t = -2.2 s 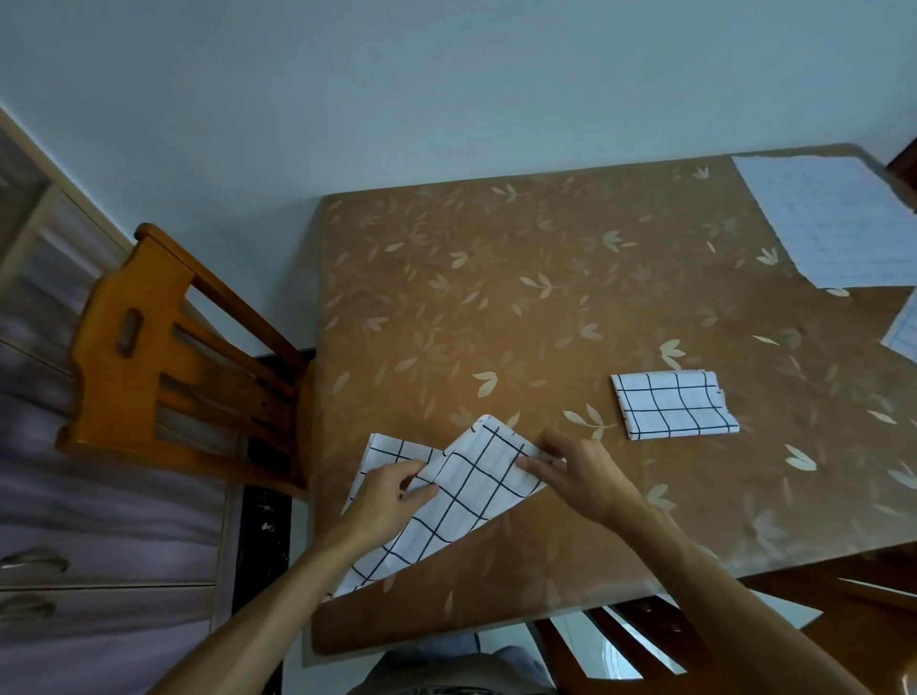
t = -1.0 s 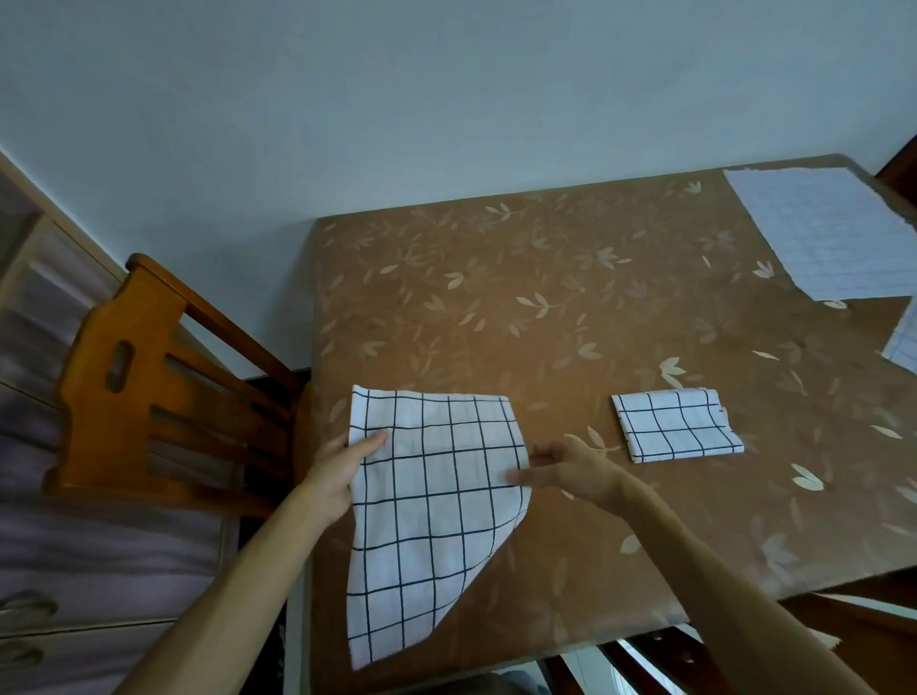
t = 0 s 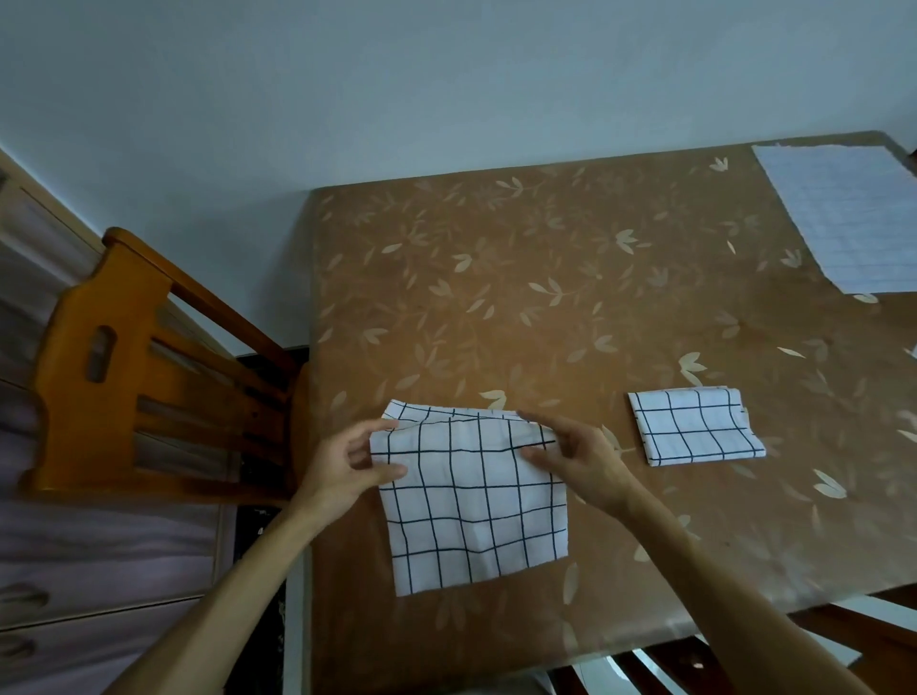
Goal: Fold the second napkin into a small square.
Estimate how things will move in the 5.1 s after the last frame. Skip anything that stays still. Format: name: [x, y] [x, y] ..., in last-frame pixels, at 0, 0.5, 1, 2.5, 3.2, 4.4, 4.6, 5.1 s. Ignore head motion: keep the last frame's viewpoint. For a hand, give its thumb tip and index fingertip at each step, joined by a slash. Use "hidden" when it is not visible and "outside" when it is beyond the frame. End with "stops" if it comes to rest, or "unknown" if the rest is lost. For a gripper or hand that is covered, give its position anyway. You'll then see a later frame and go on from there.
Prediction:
white napkin with black grid: [473, 499] [463, 473] [454, 462] [456, 502] [456, 502] [464, 496] [468, 456] [476, 455]
left hand: [408, 472]/[400, 424] [377, 434]/[375, 416] [375, 397]/[387, 408] [427, 498]/[422, 452] [433, 492]/[423, 438] [469, 445]/[462, 445] [457, 431]/[456, 423] [448, 434]/[448, 426]
right hand: [523, 449]/[519, 413] [540, 425]/[540, 420] [542, 413]/[538, 414] [478, 488]/[481, 445] [435, 491]/[444, 447] [484, 419]/[481, 404] [505, 418]/[548, 378] [516, 451]/[511, 447]

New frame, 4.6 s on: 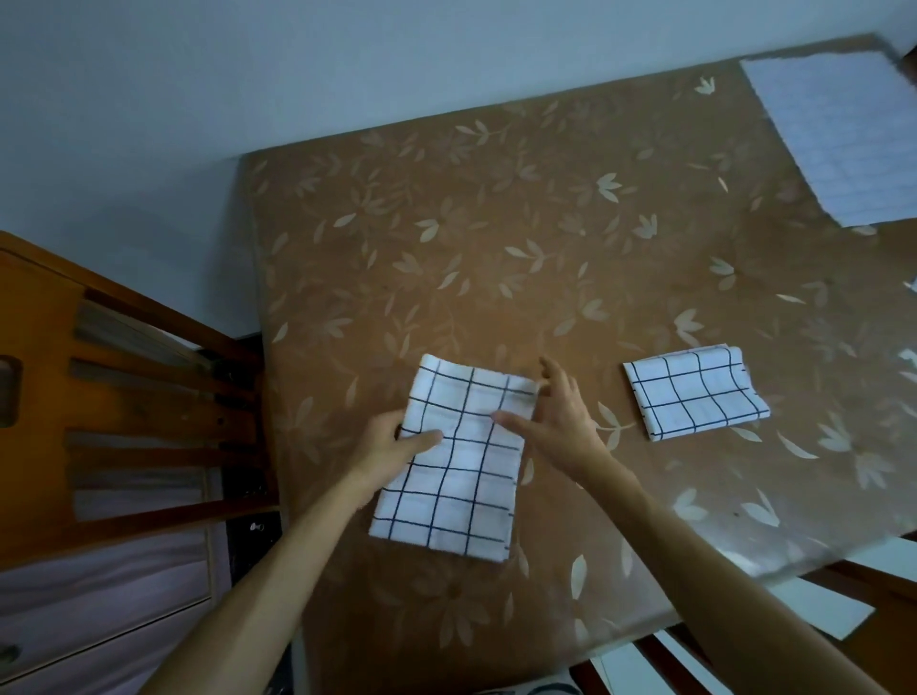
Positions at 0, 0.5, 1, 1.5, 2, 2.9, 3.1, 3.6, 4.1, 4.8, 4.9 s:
white napkin with black grid: [456, 457] [465, 458] [489, 492] [489, 481] [476, 460] [474, 442] [477, 442] [475, 434] stops
left hand: [441, 433]/[439, 422] [431, 442]/[431, 429] [411, 467]/[425, 460] [430, 475]/[425, 437] [438, 468]/[417, 419] [461, 445]/[460, 454] [470, 460]/[453, 520] [466, 465]/[466, 436] [465, 457]/[462, 415] [464, 459]/[452, 408] [464, 463]/[449, 409]
right hand: [493, 414]/[537, 360] [509, 451]/[503, 444] [543, 454]/[527, 460] [538, 412]/[518, 427] [526, 434]/[535, 399] [500, 418]/[501, 442] [498, 414]/[499, 416] [495, 437]/[485, 406] [485, 451]/[487, 412] [473, 451]/[477, 408] [480, 448]/[493, 401]

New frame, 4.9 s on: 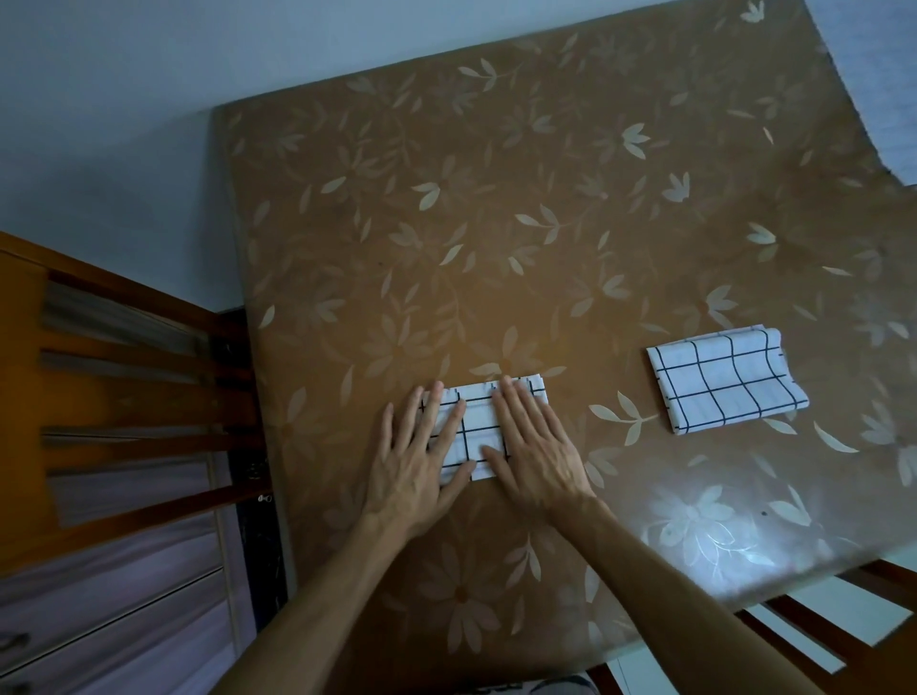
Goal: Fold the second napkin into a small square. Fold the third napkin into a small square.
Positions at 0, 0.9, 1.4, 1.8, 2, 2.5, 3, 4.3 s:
left hand: [471, 459]/[454, 400] [498, 469]/[487, 472] [758, 640]/[716, 622] outside outside outside outside outside
right hand: [488, 444]/[502, 392] [608, 483]/[594, 455] outside/[879, 664] outside outside outside outside outside

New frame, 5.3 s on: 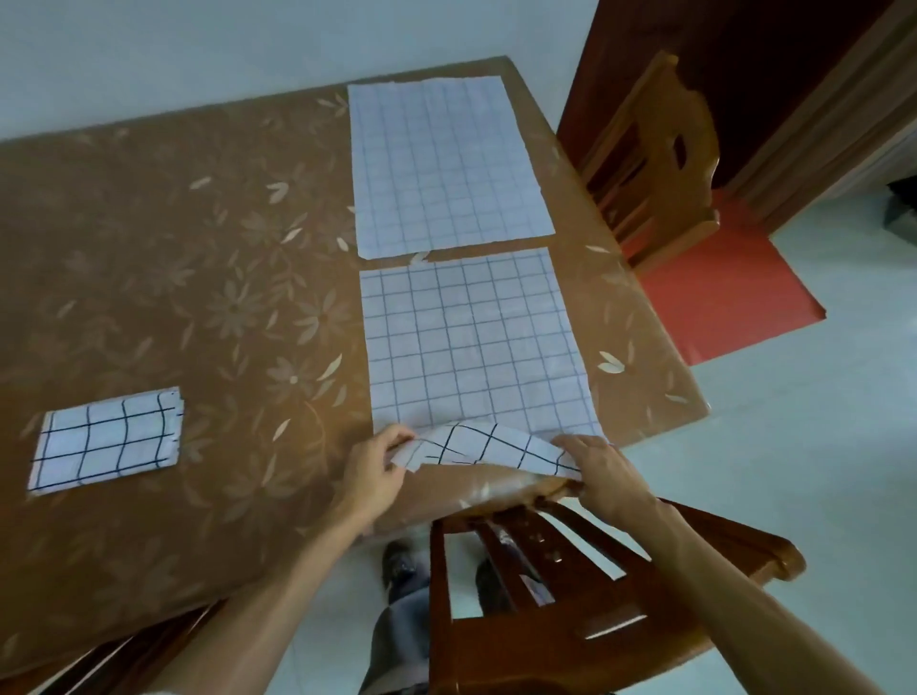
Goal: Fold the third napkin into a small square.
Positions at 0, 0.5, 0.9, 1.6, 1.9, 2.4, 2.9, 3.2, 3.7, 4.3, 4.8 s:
white napkin with black grid: [473, 358] [467, 357] [461, 342] [462, 331] [460, 340] [460, 340] [460, 340] [459, 340] [461, 350] [450, 380] [424, 399]
left hand: [401, 459]/[420, 443] [400, 406]/[380, 415] [378, 342]/[372, 352] [409, 333]/[392, 313] [458, 353]/[444, 330] [423, 379]/[397, 348] [521, 396]/[511, 381] [496, 401]/[491, 389] [483, 390]/[488, 377] [423, 428]/[423, 430] [379, 465]/[365, 465]
right hand: [563, 492]/[554, 444] [567, 383]/[569, 361] [526, 291]/[534, 278] [525, 285]/[525, 262] [470, 337]/[463, 310] [518, 314]/[518, 281] [531, 320]/[523, 322] [562, 378]/[550, 361] [529, 375]/[523, 368] [537, 367]/[536, 362] [448, 353]/[454, 310]

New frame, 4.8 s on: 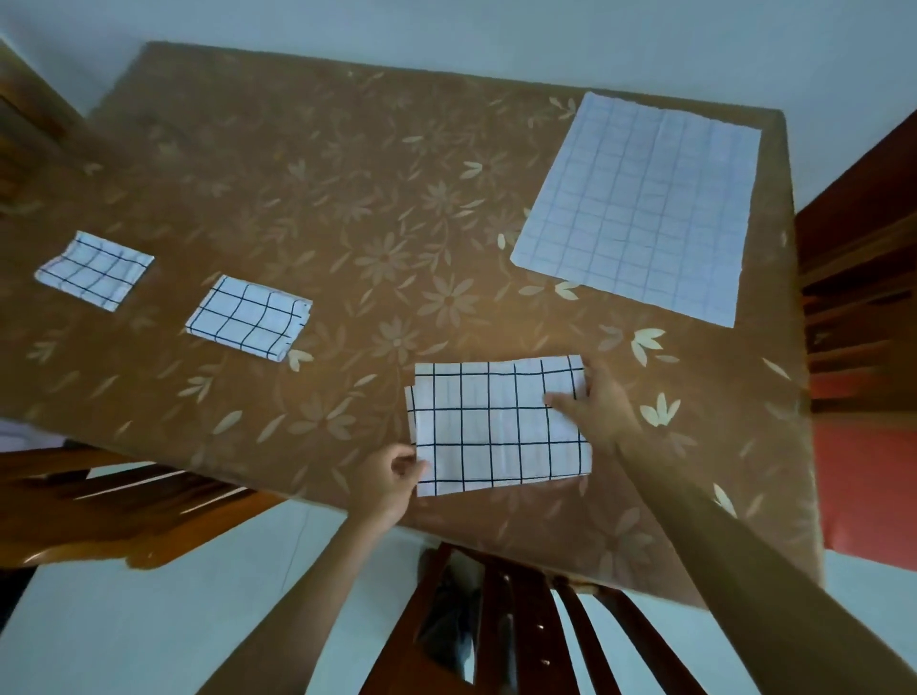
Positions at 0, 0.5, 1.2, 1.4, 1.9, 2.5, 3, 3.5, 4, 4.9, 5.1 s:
white napkin with black grid: [499, 424] [490, 429] [501, 446] [498, 450] [497, 452] [493, 451] [493, 451] [498, 450] [528, 453] [594, 493] [589, 483]
left hand: [425, 461]/[415, 452] [423, 457]/[411, 485] [442, 502]/[423, 516] [444, 516]/[421, 529] [437, 509]/[422, 439] [475, 490]/[467, 440] [457, 518]/[431, 457] [434, 554]/[447, 512] [509, 561]/[498, 494] [538, 544]/[557, 515] [516, 520]/[540, 493]
right hand: [544, 396]/[573, 356] [524, 391]/[544, 358] [579, 461]/[598, 414] [576, 465]/[596, 416] [577, 465]/[588, 429] [509, 451]/[494, 413] [529, 433]/[539, 389] [497, 507]/[500, 474] [542, 512]/[523, 504] [628, 561]/[632, 518] [657, 550]/[639, 519]

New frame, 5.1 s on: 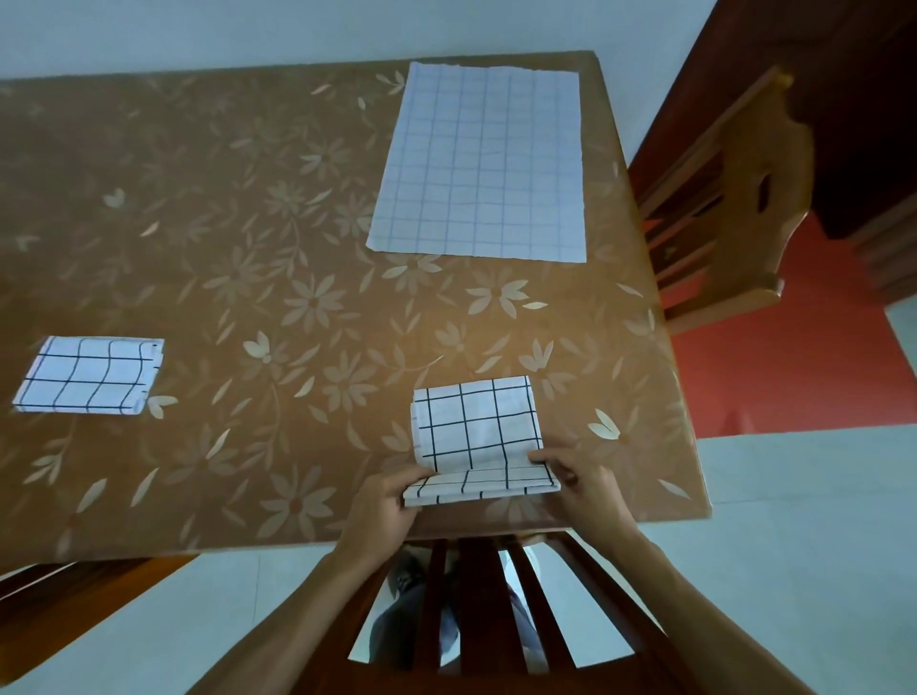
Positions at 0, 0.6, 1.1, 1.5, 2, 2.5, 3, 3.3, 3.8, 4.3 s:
white napkin with black grid: [479, 443] [482, 433] [480, 426] [481, 424] [475, 421] [475, 421] [477, 421] [428, 388] [418, 386] [418, 386]
left hand: [421, 499]/[437, 467] [441, 475]/[443, 474] [433, 450]/[415, 425] [432, 443]/[419, 418] [491, 443]/[490, 402] [482, 450]/[465, 395] [451, 474]/[457, 438] [393, 432]/[396, 405] [404, 403]/[387, 360] [359, 401]/[361, 371]
right hand: [554, 485]/[531, 462] [548, 454]/[556, 471] [544, 430]/[546, 442] [542, 423]/[552, 420] [538, 420]/[543, 424] [506, 422]/[516, 377] [521, 452]/[523, 415] [478, 426]/[478, 399] [446, 395]/[467, 354] [474, 394]/[474, 375]

